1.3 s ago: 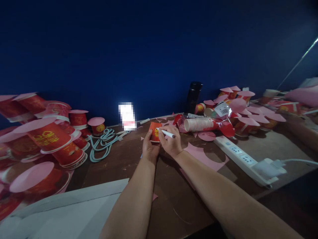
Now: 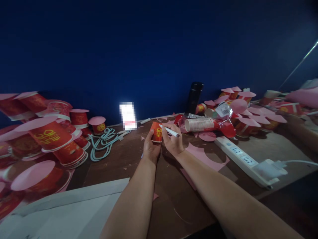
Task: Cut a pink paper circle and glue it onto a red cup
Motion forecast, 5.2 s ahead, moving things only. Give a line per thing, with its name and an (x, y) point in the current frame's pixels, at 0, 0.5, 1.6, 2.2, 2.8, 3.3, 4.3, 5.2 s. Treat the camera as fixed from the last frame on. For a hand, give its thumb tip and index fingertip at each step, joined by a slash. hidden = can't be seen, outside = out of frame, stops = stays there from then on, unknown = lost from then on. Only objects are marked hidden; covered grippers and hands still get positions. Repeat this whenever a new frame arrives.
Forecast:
red paper cup with gold print: (157, 132) (157, 132) (157, 132) (157, 132) (156, 132) (156, 132) (157, 131) (160, 123)
left hand: (154, 130)/(155, 127) (155, 130)/(155, 128) (155, 130)/(155, 128) (155, 130)/(156, 127) (154, 130)/(155, 127) (154, 130)/(155, 128) (152, 128)/(155, 126) (161, 131)/(160, 129)

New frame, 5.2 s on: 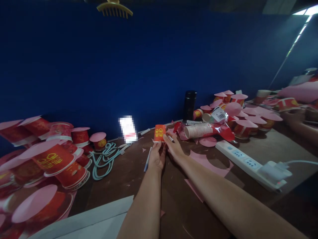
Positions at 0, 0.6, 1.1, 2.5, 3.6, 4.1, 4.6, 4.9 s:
red paper cup with gold print: (160, 133) (163, 132) (159, 134) (151, 136) stops
white marker pen: (169, 140) (171, 138) (172, 138) (163, 146) (162, 146) (165, 144) stops
left hand: (161, 141)/(160, 140) (160, 141)/(160, 141) (158, 141)/(157, 141) (155, 145)/(154, 144) (156, 145)/(156, 144) stops

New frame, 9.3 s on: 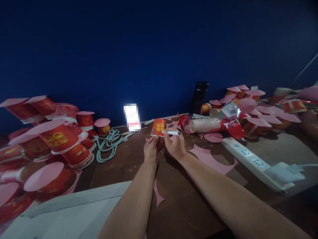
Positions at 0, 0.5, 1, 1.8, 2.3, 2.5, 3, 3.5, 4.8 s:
left hand: (160, 135)/(160, 136) (160, 136)/(159, 136) (160, 136)/(159, 136) (158, 136)/(157, 136) (158, 136)/(157, 136) (158, 136)/(157, 136) (157, 136)/(156, 136) (155, 137)/(155, 136) (153, 136)/(154, 136)

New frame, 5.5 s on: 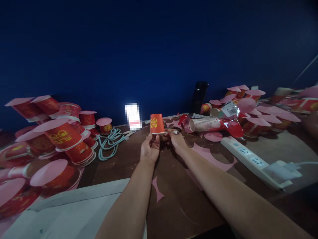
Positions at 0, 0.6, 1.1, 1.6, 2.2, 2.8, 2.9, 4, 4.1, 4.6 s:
white marker pen: (174, 132) (177, 132) (175, 129) (169, 137) (168, 137) (169, 133) stops
right hand: (167, 129)/(166, 129) (167, 130)/(168, 128) (169, 127)/(168, 125) (162, 135)/(160, 130) stops

